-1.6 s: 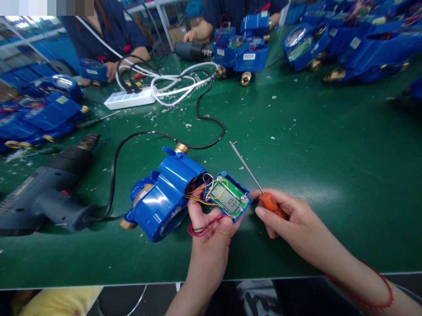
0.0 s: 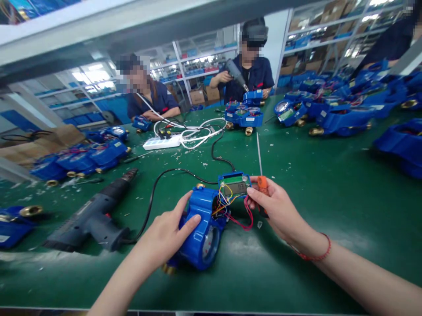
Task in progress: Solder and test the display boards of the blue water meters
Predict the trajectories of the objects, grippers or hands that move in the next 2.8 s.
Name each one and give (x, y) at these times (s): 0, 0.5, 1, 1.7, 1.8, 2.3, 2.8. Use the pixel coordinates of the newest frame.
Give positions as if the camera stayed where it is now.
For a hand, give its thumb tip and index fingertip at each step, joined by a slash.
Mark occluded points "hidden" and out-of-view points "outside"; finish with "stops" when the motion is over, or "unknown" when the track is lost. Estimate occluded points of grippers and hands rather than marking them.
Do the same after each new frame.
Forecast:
orange-handled screwdriver: (262, 176) (232, 160) (217, 162) (213, 164) (214, 163) (216, 163) (204, 165)
blue water meter: (198, 228) (223, 234) (213, 239) stops
green LCD display board in blue tray: (234, 187) (218, 183) (206, 184) (200, 192) (198, 194) (195, 195) (194, 196)
left hand: (199, 210)/(191, 192) (193, 206)/(191, 205) (187, 209)/(214, 165) (210, 186)/(210, 182) (209, 186)/(210, 182) (204, 187)/(205, 186) (202, 188)/(203, 188)
right hand: (246, 187)/(248, 181) (225, 170)/(222, 174) (212, 170)/(210, 177) (205, 168)/(207, 178) (210, 167)/(210, 175) (209, 178)/(217, 178) (200, 175)/(209, 183)

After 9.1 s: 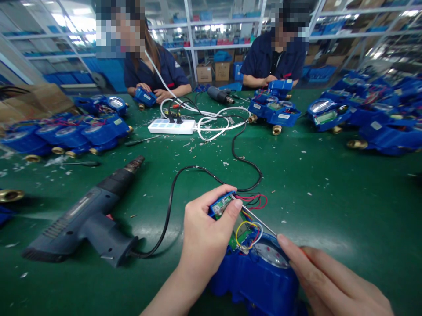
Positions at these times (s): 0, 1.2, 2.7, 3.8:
orange-handled screwdriver: (278, 237) (257, 180) (229, 185) (232, 179)
left hand: (240, 200)/(239, 194) (238, 209)/(243, 192) stops
right hand: (304, 270)/(280, 241) (253, 201)/(259, 200) (247, 193)/(246, 198) (245, 191)/(252, 197)

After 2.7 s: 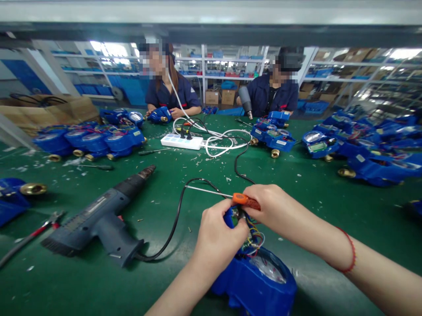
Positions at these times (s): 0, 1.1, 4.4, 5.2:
orange-handled screwdriver: (233, 197) (236, 191) hidden (276, 202)
green LCD display board in blue tray: (237, 221) (236, 220) (237, 225) (244, 234)
left hand: (238, 218)/(246, 210) (238, 217)/(245, 204) (244, 210)/(238, 201) (250, 221)/(245, 211)

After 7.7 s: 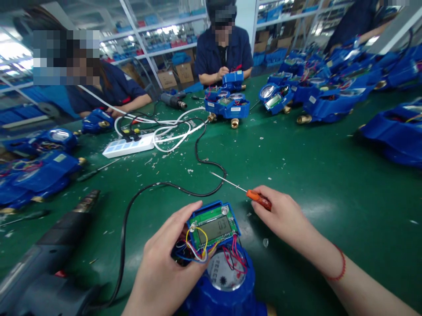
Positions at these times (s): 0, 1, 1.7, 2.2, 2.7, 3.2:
orange-handled screwdriver: (247, 192) (236, 171) stops
blue water meter: (221, 276) (221, 284) (214, 280) outside outside outside
green LCD display board in blue tray: (212, 227) (215, 228) (212, 232) outside outside (220, 248)
left hand: (206, 239)/(202, 207) (211, 243)/(202, 207) (181, 265)/(159, 239) outside/(162, 279) outside/(168, 274) outside/(165, 289)
right hand: (253, 202)/(250, 202) (242, 223)/(232, 233) (230, 240)/(224, 227) outside/(221, 301) outside/(224, 300) (232, 262)/(226, 227)

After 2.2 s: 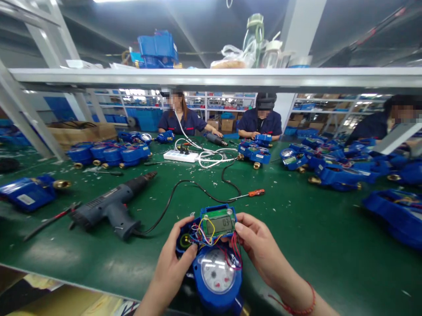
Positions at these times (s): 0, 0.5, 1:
blue water meter: (212, 268) (211, 265) (215, 257)
green LCD display board in blue tray: (218, 223) (221, 224) (230, 215)
right hand: (232, 223)/(227, 226) (235, 224)/(229, 227) (237, 214)/(236, 210)

